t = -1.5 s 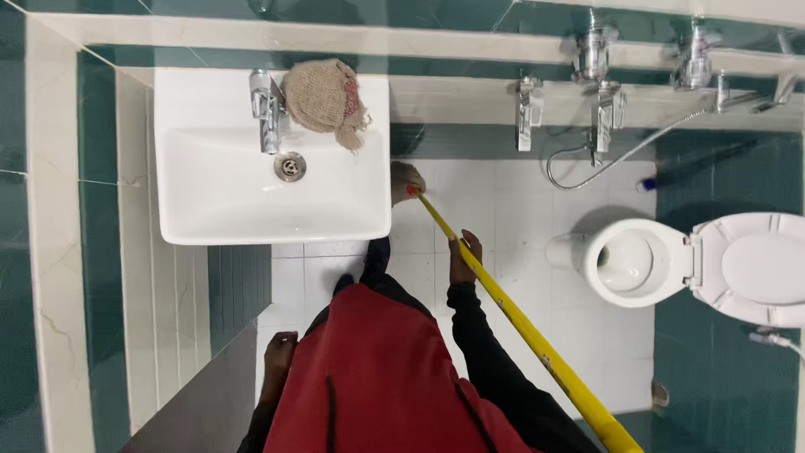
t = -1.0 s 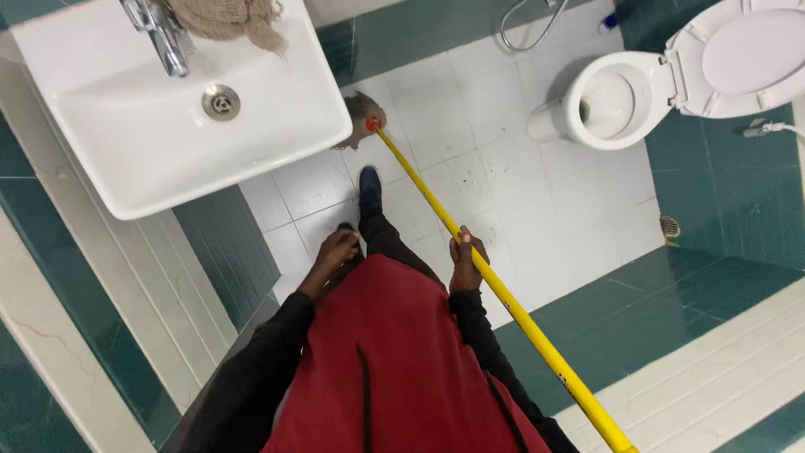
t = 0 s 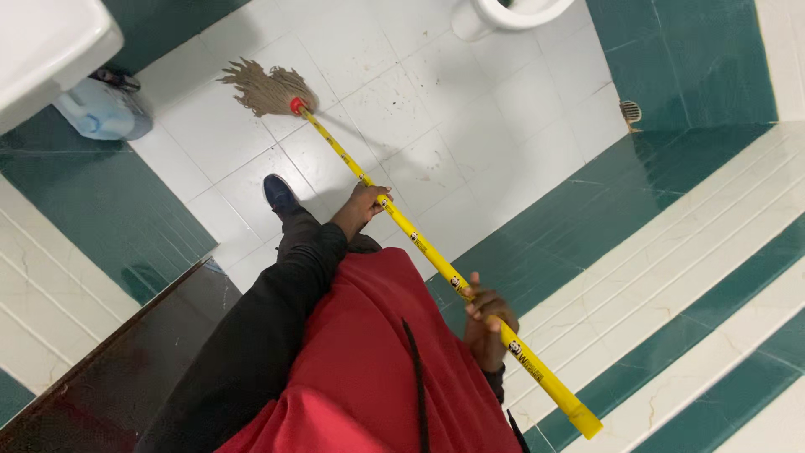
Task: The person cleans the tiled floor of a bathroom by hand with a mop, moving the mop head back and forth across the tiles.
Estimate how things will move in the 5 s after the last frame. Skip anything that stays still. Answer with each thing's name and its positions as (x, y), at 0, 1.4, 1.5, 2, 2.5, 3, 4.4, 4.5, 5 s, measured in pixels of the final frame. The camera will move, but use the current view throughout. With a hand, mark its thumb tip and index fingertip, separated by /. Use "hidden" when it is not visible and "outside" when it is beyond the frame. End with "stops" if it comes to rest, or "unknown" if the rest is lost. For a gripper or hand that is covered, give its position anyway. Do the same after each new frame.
string mop with yellow handle: (389, 206) (391, 193) (381, 190) (433, 164) (459, 143) (424, 200) (476, 165) (458, 162) (375, 180)
left hand: (389, 187)/(384, 188) (382, 189)/(364, 183) (375, 179)/(372, 179) (432, 155)/(420, 144) (456, 135)/(440, 128) (410, 181)/(402, 185) (466, 179)/(456, 167) (452, 173)/(438, 159) (363, 166)/(345, 155)
right hand: (497, 322)/(478, 319) (515, 284)/(497, 283) (494, 277)/(480, 277) (485, 288)/(472, 286) (514, 257)/(506, 247) (519, 295)/(509, 289) (475, 324)/(470, 315) (464, 318)/(458, 310) (453, 295)/(442, 286)

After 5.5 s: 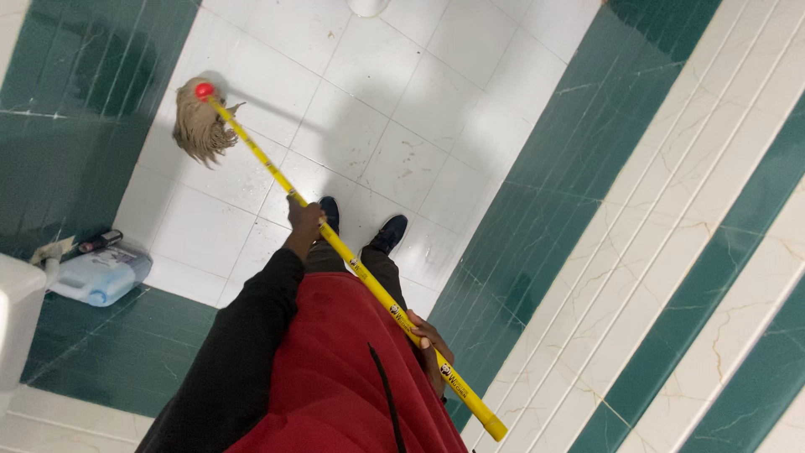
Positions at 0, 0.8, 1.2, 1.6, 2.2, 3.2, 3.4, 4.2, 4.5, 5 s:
string mop with yellow handle: (326, 230) (436, 178) (396, 204) (362, 261) (459, 200) (540, 159) (534, 161) (584, 105) (650, 53) (654, 53)
left hand: (318, 203)/(286, 192) (439, 192)/(427, 171) (405, 217)/(387, 199) (362, 238)/(350, 231) (445, 204)/(432, 200) (511, 162)/(504, 164) (503, 166)/(500, 168) (545, 124)/(540, 125) (613, 79)/(599, 76) (604, 58)/(596, 62)
right hand: (426, 339)/(415, 330) (448, 372)/(441, 362) (457, 390)/(448, 382) (465, 396)/(452, 389) (556, 370)/(543, 364) (623, 247)/(598, 242) (638, 235)/(612, 239) (691, 179)/(679, 186) (714, 130)/(715, 133) (760, 52)/(757, 55)

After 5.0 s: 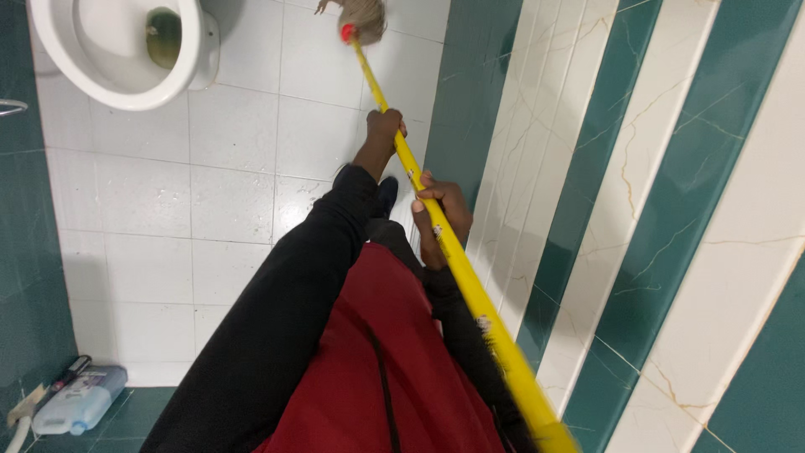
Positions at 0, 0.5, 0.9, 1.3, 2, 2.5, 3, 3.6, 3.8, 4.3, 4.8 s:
string mop with yellow handle: (399, 138) (383, 207) (383, 170) (395, 65) (358, 21) (310, 35) (407, 95) (393, 150) (362, 151) (300, 153) (359, 210)
left hand: (398, 112)/(394, 115) (363, 180)/(362, 185) (363, 143)/(360, 145) (404, 82)/(399, 82) (370, 45)/(362, 46) (322, 62)/(305, 59) (416, 100)/(397, 80) (389, 175)/(383, 161) (362, 168)/(354, 154) (299, 174)/(286, 148) (346, 233)/(349, 203)
right hand: (416, 197)/(424, 192) (443, 251)/(444, 247) (437, 222)/(433, 218) (422, 175)/(420, 169) (375, 110)/(381, 107) (369, 121)/(367, 121) (412, 200)/(418, 188) (373, 217)/(386, 210) (346, 217)/(356, 211) (289, 228)/(306, 214) (315, 269)/(327, 262)

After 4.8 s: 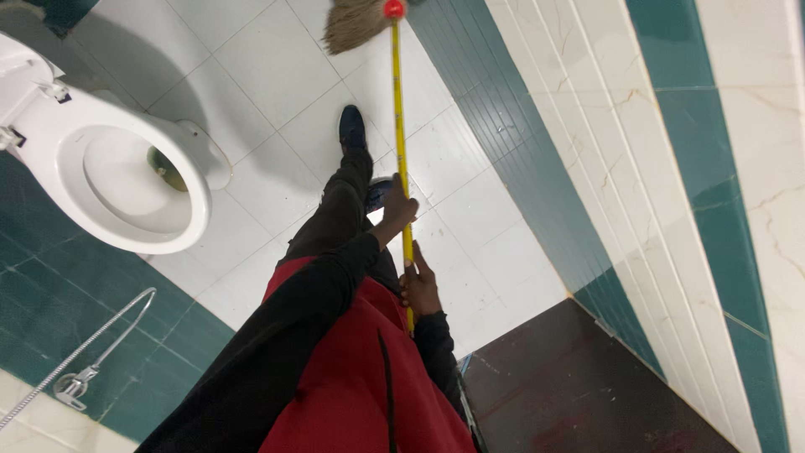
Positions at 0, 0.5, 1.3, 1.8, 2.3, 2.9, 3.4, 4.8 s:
string mop with yellow handle: (404, 174) (328, 174) (322, 173) (385, 246) (321, 168) (266, 88) (334, 231) (353, 256)
left hand: (412, 201)/(394, 173) (343, 194)/(324, 170) (337, 189)/(326, 178) (373, 276)/(375, 236) (329, 189)/(321, 148) (275, 111)/(253, 69) (329, 257)/(327, 221) (345, 254)/(338, 216)
right hand: (406, 259)/(414, 243) (336, 268)/(351, 230) (297, 276)/(319, 251) (295, 342)/(332, 326) (274, 269)/(306, 244) (252, 201)/(278, 168) (273, 336)/(306, 314) (313, 370)/(340, 335)

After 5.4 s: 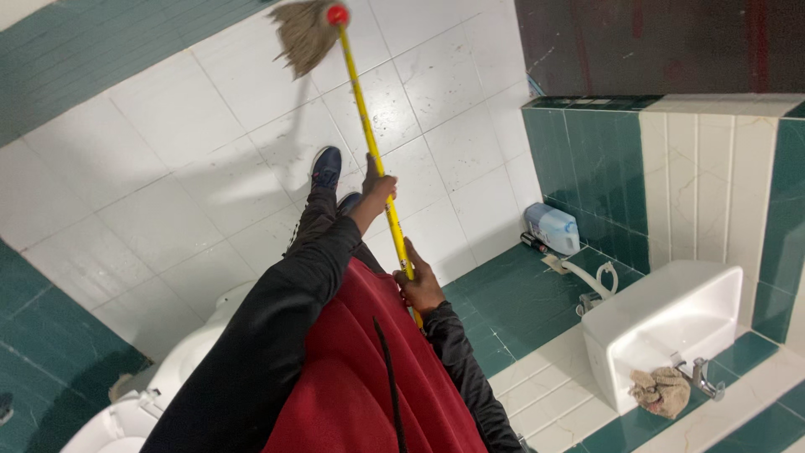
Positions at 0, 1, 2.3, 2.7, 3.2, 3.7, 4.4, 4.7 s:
string mop with yellow handle: (379, 166) (341, 179) (510, 100) (501, 160) (487, 95) (491, 73) (494, 156) (471, 106)
left hand: (395, 178)/(366, 155) (357, 191)/(355, 195) (491, 127)/(477, 95) (479, 182)/(481, 153) (468, 123)/(462, 88) (457, 94)/(456, 60) (469, 175)/(473, 144) (455, 129)/(451, 99)
right hand: (395, 275)/(406, 238) (405, 275)/(399, 240) (508, 180)/(522, 161) (466, 218)/(484, 209) (463, 173)/(490, 154) (478, 149)/(493, 135) (454, 200)/(470, 200) (434, 171)/(450, 162)

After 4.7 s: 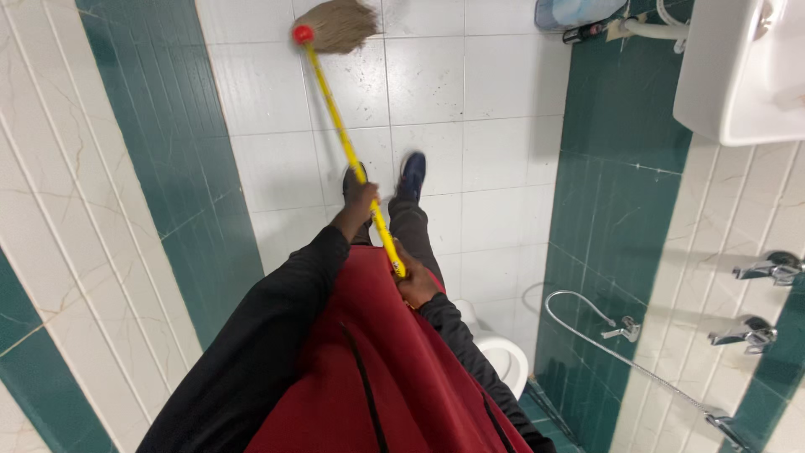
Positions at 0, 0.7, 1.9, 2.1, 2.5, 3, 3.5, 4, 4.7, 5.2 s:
string mop with yellow handle: (358, 172) (393, 229) (383, 249) (388, 238) (459, 201) (486, 170) (414, 157) (480, 178) (512, 219) (471, 151)
left hand: (378, 180)/(352, 161) (402, 238)/(381, 218) (389, 249)/(362, 228) (391, 241)/(366, 220) (453, 213)/(437, 189) (479, 190)/(468, 159) (409, 181)/(389, 154) (469, 163)/(465, 199) (488, 234)/(491, 206) (451, 168)/(443, 133)
right hand: (388, 276)/(393, 240) (410, 330)/(422, 297) (415, 343)/(421, 311) (417, 333)/(424, 303) (450, 304)/(468, 271) (462, 262)/(485, 238) (423, 263)/(439, 233) (453, 263)/(471, 241) (468, 279)/(488, 271) (442, 239)/(462, 223)

